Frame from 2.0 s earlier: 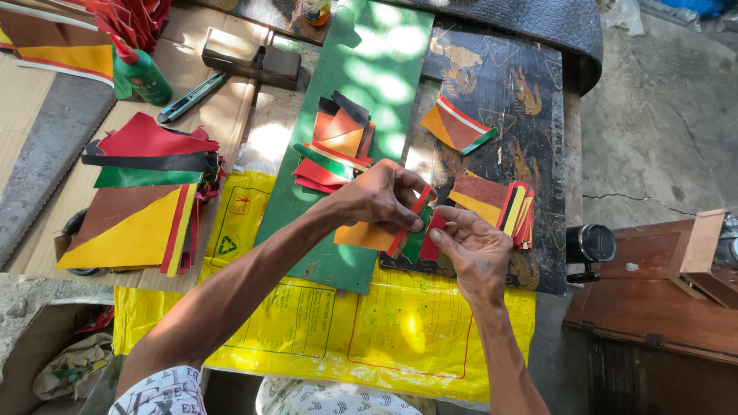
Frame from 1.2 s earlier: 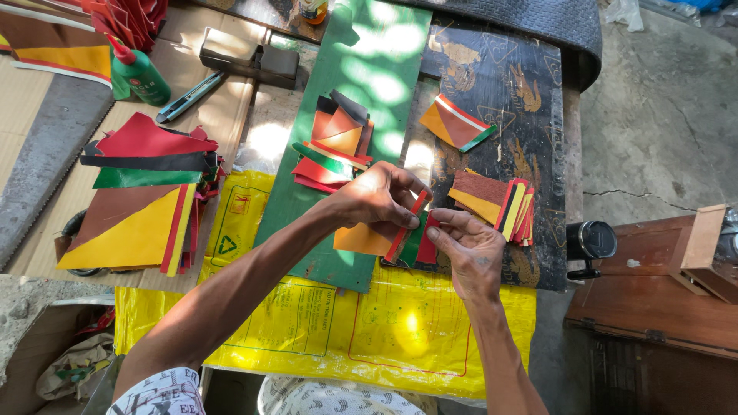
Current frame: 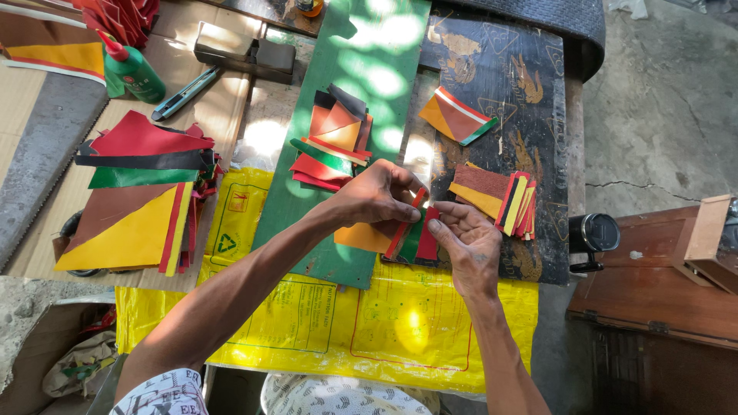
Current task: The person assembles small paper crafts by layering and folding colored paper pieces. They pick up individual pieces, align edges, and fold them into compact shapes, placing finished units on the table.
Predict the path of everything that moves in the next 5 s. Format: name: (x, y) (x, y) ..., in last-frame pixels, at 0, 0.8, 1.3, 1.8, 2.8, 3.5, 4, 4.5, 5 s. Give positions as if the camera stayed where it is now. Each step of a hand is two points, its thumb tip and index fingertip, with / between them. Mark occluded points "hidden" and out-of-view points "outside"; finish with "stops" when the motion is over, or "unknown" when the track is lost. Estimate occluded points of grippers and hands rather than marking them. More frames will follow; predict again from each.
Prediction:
orange-brown panel with green and red bands: (390, 234) (395, 241) (392, 256) (388, 277) (234, 274) (111, 182) stops
stack of multicolored panels with black ends: (332, 138) (332, 138) (332, 138) (332, 138) (332, 138) (333, 154) (325, 138) (337, 174) (339, 188)
left hand: (416, 218)/(425, 202) (419, 229)/(428, 196) (413, 233)/(413, 199) (392, 246)/(391, 249) (212, 236)/(220, 236) (94, 146)/(36, 95) (275, 182)/(265, 159) (302, 203)/(280, 166) (340, 196)/(338, 197)
right hand: (431, 224)/(436, 205) (441, 217)/(444, 196) (424, 227)/(423, 235) (401, 257)/(398, 260) (335, 227)/(322, 216) (344, 137)/(357, 100) (338, 89)/(345, 66) (347, 146)/(360, 131) (348, 219)/(357, 188)

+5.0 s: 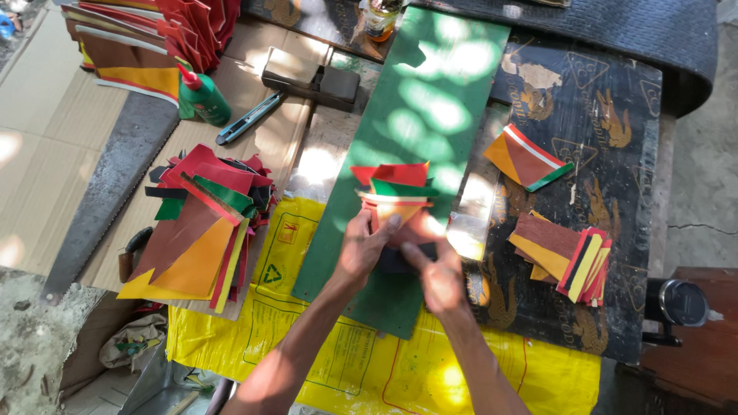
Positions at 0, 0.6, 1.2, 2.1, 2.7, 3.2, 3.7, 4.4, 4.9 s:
stack of multicolored panels with black ends: (395, 207) (270, 178) (206, 194) (208, 204) stops
brown-orange panel with green edge: (553, 249) (553, 249) (553, 249) (574, 241) (633, 179) (530, 304) (545, 308) (475, 245) (431, 235)
wide red strip: hidden hidden hidden hidden (612, 258) (610, 246) outside (534, 261) (505, 259)
left hand: (398, 220)/(395, 219) (232, 224)/(232, 188) (240, 208)/(212, 186) (572, 272)/(603, 255) (599, 188)/(631, 169) (543, 294)/(548, 292) (567, 292)/(574, 292) (441, 289)/(441, 273) (453, 272)/(451, 239)
right hand: (403, 246)/(416, 213) (439, 275)/(450, 243) (560, 299)/(567, 281) (620, 294)/(632, 270) (593, 285)/(606, 264) (625, 258)/(624, 257) outside (516, 270)/(510, 263) (487, 283)/(490, 258)

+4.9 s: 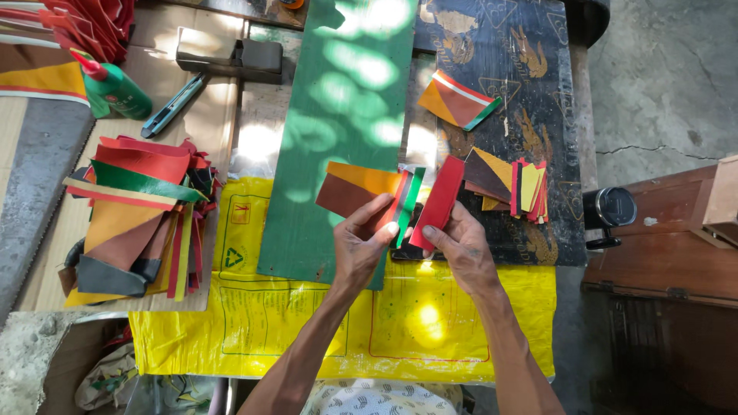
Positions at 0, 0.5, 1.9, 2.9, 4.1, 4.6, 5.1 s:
left hand: (394, 228)/(387, 198) (394, 232)/(390, 194) (356, 207)/(397, 193) (382, 216)/(398, 195) (406, 235)/(396, 191) (411, 234)/(397, 190) (410, 230)/(395, 189)
right hand: (426, 229)/(425, 206) (424, 229)/(424, 203) (429, 226)/(428, 200) (433, 223)/(433, 203) stops

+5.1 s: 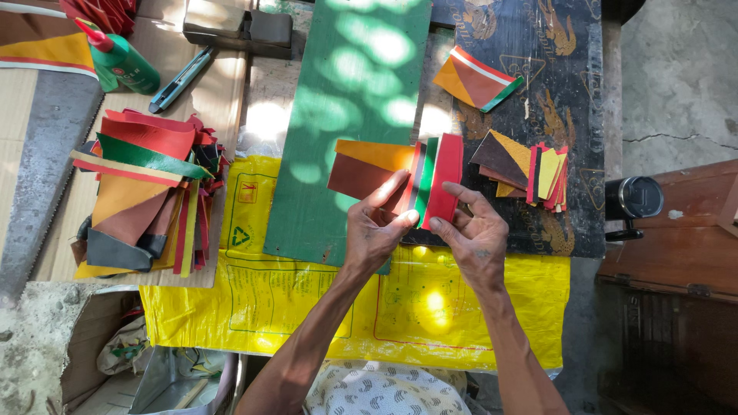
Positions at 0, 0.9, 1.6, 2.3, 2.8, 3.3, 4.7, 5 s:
brown-orange panel with green edge: (381, 175) (381, 180) (381, 182) (382, 187) (400, 193) (389, 209) (385, 220) (386, 221)
wide red strip: (444, 181) (447, 189) (448, 196) (445, 203) (462, 204) (450, 206) (441, 222) (439, 224)
left hand: (418, 215)/(404, 171) (416, 219)/(403, 179) (415, 218)/(402, 184) (418, 217)/(403, 188) (416, 244)/(417, 195) (419, 221)/(451, 180) (417, 205)/(442, 183) (418, 214)/(443, 190)
right hand: (431, 220)/(446, 183) (429, 227)/(443, 190) (434, 225)/(442, 198) (433, 223)/(442, 198) (446, 219)/(459, 195) (437, 225)/(448, 197) (439, 215)/(443, 191) (440, 217)/(444, 193)

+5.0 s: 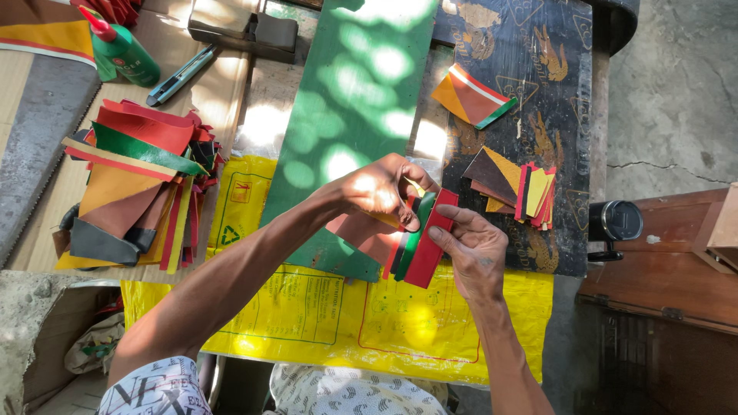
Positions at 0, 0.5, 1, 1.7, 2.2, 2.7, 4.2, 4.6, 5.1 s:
brown-orange panel with green edge: (381, 232) (381, 236) (379, 241) (378, 241) (385, 236) (388, 240) (388, 241) (387, 243) (397, 227)
wide red strip: (432, 237) (433, 239) (433, 243) (431, 246) (433, 242) (436, 247) (426, 251) (441, 234) (438, 207)
left hand: (413, 227)/(438, 205) (418, 229)/(424, 203) (421, 222)/(419, 205) (419, 221)/(426, 199) (421, 214)/(426, 201) (425, 213)/(420, 201) (426, 220)/(417, 209) (422, 219)/(430, 190) (415, 202)/(414, 174)
right hand: (433, 231)/(439, 208) (432, 231)/(441, 205) (436, 228)/(443, 205) (437, 225)/(445, 207) (439, 220)/(449, 198) (443, 219)/(447, 202) (433, 227)/(440, 207) (442, 221)/(453, 190) (436, 220)/(426, 212)

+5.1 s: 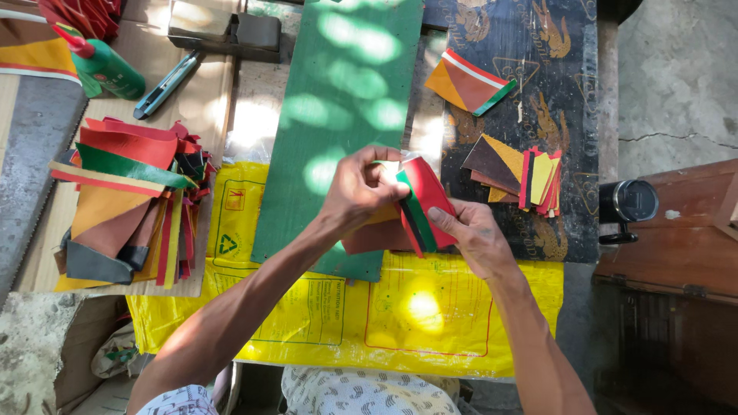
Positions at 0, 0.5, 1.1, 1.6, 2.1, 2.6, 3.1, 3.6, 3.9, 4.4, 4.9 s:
brown-orange panel with green edge: (390, 225) (379, 221) (379, 217) (376, 219) (348, 176) stops
wide red strip: (432, 201) (387, 167) (387, 168) (394, 173) (360, 128) stops
dark brown-yellow panel with green edge: (499, 166) (499, 166) (499, 166) (499, 166) (499, 166) (507, 152) (506, 150) (511, 154) (479, 221) (481, 217) (454, 205)
orange-red strip: hidden hidden hidden hidden hidden hidden hidden hidden (553, 166) (586, 206) (500, 217)
left hand: (408, 196)/(406, 166) (376, 184)/(371, 171) (375, 183)/(371, 172) (363, 160)/(372, 163) (464, 196)/(487, 165) (517, 204)/(547, 160) (534, 174)/(534, 165) (540, 127)/(546, 123) (511, 210)/(515, 206) (514, 208)/(522, 203) (490, 188)/(501, 166)
right hand: (433, 213)/(422, 204) (443, 206)/(427, 191) (431, 190)/(418, 182) (409, 191)/(410, 176) (561, 212)/(576, 185) (547, 191)/(557, 162) (549, 196)/(559, 175) (536, 197)/(544, 184) (562, 174)/(560, 172) (575, 222)/(585, 209) (504, 222)/(502, 217)

